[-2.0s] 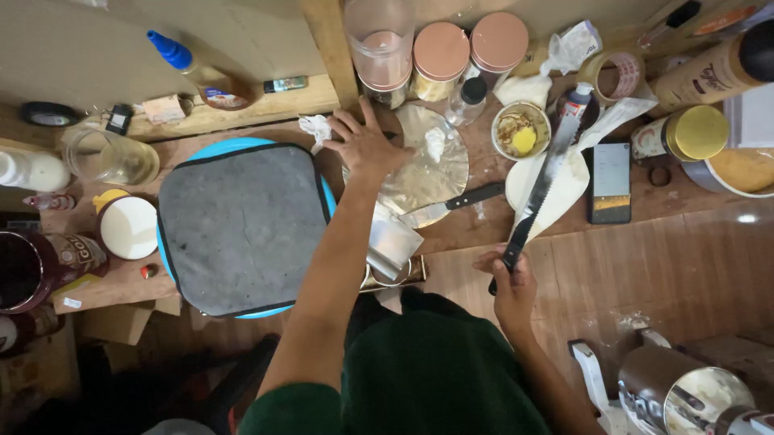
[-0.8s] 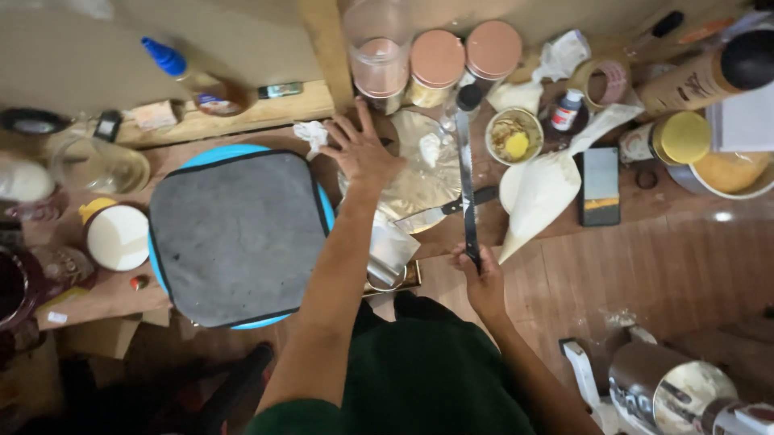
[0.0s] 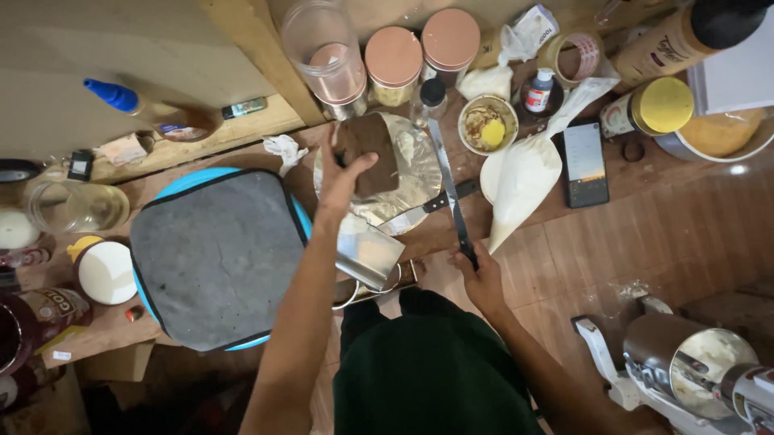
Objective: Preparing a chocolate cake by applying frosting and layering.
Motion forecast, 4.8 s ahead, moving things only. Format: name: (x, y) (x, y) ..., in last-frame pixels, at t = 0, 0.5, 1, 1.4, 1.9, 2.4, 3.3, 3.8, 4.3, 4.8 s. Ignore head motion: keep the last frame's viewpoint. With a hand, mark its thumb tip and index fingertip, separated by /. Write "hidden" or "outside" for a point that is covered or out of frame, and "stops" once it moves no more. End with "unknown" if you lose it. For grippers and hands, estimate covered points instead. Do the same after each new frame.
long serrated knife with black handle: (450, 191) (399, 186) (375, 192) (374, 193) (377, 195) (375, 182) (379, 188) (382, 189) (384, 186) (390, 194)
thick chocolate cake layer: (365, 155) (372, 168) (368, 172) (367, 174) (369, 172) (366, 173) (367, 171) (365, 162) (369, 161) (374, 153)
left hand: (376, 159)/(332, 122) (367, 160)/(347, 133) (362, 153)/(349, 140) (362, 154)/(349, 142) (365, 157)/(352, 145) (372, 159)/(351, 147) (392, 154)/(348, 144) (389, 144)/(346, 136) (389, 139)/(350, 133) (388, 120)/(347, 119)
right hand: (459, 254)/(459, 244) (430, 257)/(434, 237) (411, 263)/(418, 232) (407, 266)/(417, 238) (405, 260)/(419, 232) (398, 241)/(408, 220) (396, 242)/(408, 220) (398, 249)/(412, 227) (407, 262)/(417, 247) (411, 283)/(415, 257)

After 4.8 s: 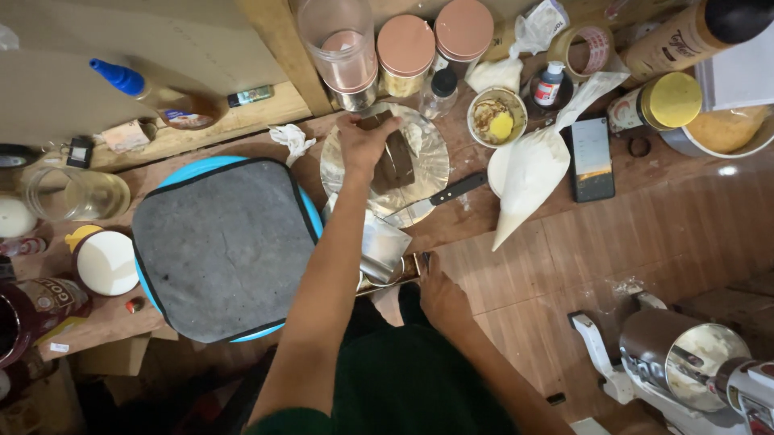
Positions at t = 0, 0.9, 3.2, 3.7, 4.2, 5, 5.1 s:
long serrated knife with black handle: (402, 193) (474, 150) (450, 131) stops
thin chocolate cake layer: (403, 155) (406, 156) (405, 139) (408, 140) (405, 144) (400, 152) (400, 152)
white square cake board: hidden hidden hidden hidden (739, 187) (165, 241) (164, 246)
left hand: (398, 119)/(355, 118) (416, 135)/(377, 119) (424, 125)/(399, 107) (427, 125)/(406, 106) (431, 125)/(391, 92) (137, 303)/(145, 292) (144, 301)/(138, 295)
right hand: (419, 283)/(422, 257) (455, 216)/(468, 198) outside unknown

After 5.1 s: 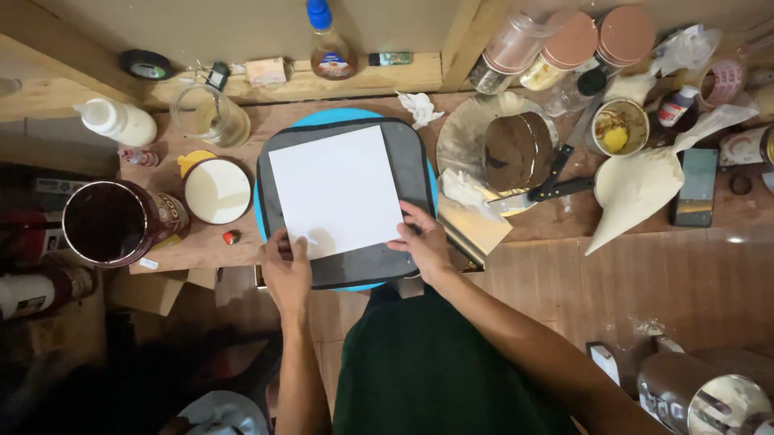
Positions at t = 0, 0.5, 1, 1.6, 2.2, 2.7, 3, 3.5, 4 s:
white square cake board: (336, 192) (341, 196) (353, 198) stops
metal bench scraper: (472, 222) (472, 222) (480, 231) (491, 275) (407, 256) (370, 256) (382, 249) (392, 249) (409, 249)
offset spatula with black handle: (532, 197) (532, 197) (532, 197) (532, 197) (528, 210) (570, 230) (623, 207) (576, 219) (568, 202)
left hand: (300, 238)/(288, 231) (322, 236)/(286, 223) (483, 281)/(477, 270) (498, 283)/(494, 281) (419, 261)/(420, 252) (375, 261)/(374, 250) (398, 252)/(398, 237) (432, 246)/(423, 229) (434, 245)/(436, 237)
right hand: (399, 225)/(399, 203) (409, 249)/(407, 223) (516, 247)/(515, 253) (558, 299)/(541, 297) (584, 216)/(586, 194) (595, 257)/(600, 241) (651, 253)/(670, 243) (622, 246)/(624, 239) (608, 238)/(623, 223)

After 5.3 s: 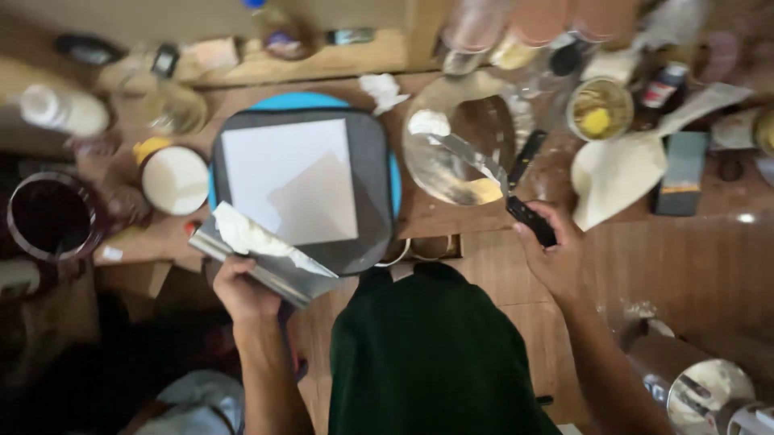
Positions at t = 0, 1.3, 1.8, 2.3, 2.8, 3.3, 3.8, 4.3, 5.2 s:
metal bench scraper: (261, 254) (236, 260) (232, 259) (247, 264) (257, 272) (260, 274) (255, 273) (252, 272) (230, 267)
offset spatula with black handle: (490, 175) (321, 191) (345, 203) (350, 191) (325, 220) (323, 199) (326, 191) (331, 205) (344, 219)
left hand: (245, 264)/(248, 235) (213, 268)/(228, 227) (212, 268)/(225, 228) (224, 270)/(242, 231) (233, 280)/(259, 240) (236, 283)/(261, 242) (234, 280)/(257, 242) (229, 280)/(248, 239) (209, 277)/(222, 236)
right hand: (517, 224)/(527, 207) (356, 204)/(351, 184) (395, 212)/(384, 201) (393, 211)/(386, 185) (355, 241)/(355, 222) (358, 227)/(348, 205) (366, 217)/(359, 197) (370, 226)/(368, 201) (379, 218)/(366, 203)

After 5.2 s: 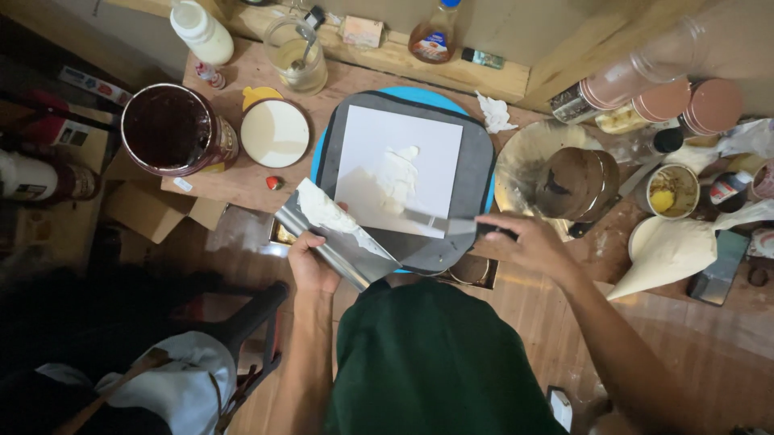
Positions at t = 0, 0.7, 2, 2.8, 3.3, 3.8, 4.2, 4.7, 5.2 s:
metal bench scraper: (335, 236) (337, 234) (445, 229) (528, 267) (527, 263) (517, 274) (522, 258) (534, 250) (540, 233)
offset spatula with black handle: (450, 226) (445, 209) (568, 226) (601, 284) (647, 305) (582, 293) (572, 266) (573, 258) (576, 256)
left hand: (317, 240)/(332, 203) (322, 238)/(331, 216) (434, 223)/(443, 207) (522, 258)/(528, 246) (517, 260)/(518, 244) (508, 267)/(508, 254) (516, 250)/(511, 245) (528, 242)/(512, 231) (535, 222)/(517, 217)
right hand: (490, 237)/(479, 219) (483, 234)/(479, 215) (631, 255)/(637, 232) (655, 325)/(641, 318) (654, 351)/(667, 349) (625, 331)/(638, 323) (613, 300)/(622, 281) (615, 285)/(621, 269) (614, 280)/(620, 266)

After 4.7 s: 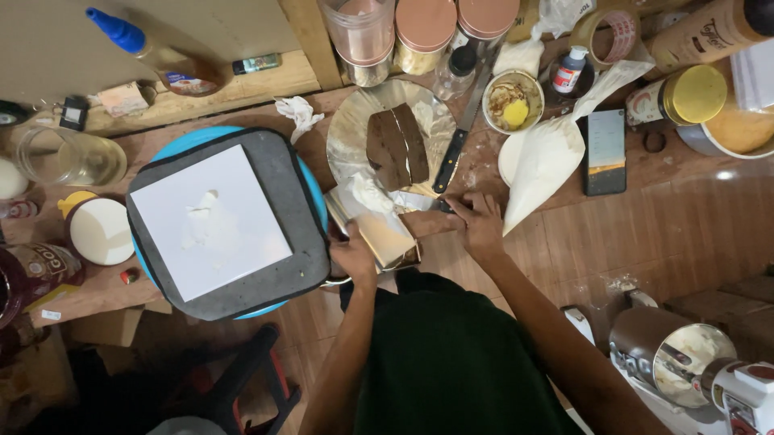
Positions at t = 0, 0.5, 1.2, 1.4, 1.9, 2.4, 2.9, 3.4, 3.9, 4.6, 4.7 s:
thick chocolate cake layer: (388, 147) (388, 147) (388, 147) (388, 147) (397, 147) (401, 140) (363, 104) (184, 155) (196, 200) (164, 214) (164, 214)
thin chocolate cake layer: (416, 141) (416, 141) (416, 141) (416, 141) (424, 135) (434, 128) (413, 130) (372, 142) (361, 147) (310, 171) (310, 171)
metal bench scraper: (370, 221) (366, 204) (360, 191) (354, 189) stops
blue turntable with gray mat: (227, 222) (227, 222) (227, 222) (227, 222) (227, 222) (227, 222) (227, 222) (227, 222) (227, 222) (238, 199) (239, 198)
left hand: (350, 221)/(340, 215) (344, 200)/(335, 201) (370, 211)/(336, 197) (397, 220)/(365, 186) (405, 198)/(381, 163) (417, 189)/(371, 99) (386, 133)/(324, 62) (216, 196)/(118, 109) (216, 238)/(178, 166) (169, 273)/(104, 234) (177, 273)/(109, 241)
right hand: (451, 216)/(448, 199) (450, 212)/(447, 197) (422, 190)/(433, 150) (413, 179)/(431, 137) (427, 171)/(433, 143) (445, 155)/(450, 133) (430, 154)/(432, 133) (392, 160)/(393, 129) (379, 164)/(377, 135) (216, 201)/(185, 178) (175, 221)/(129, 197)

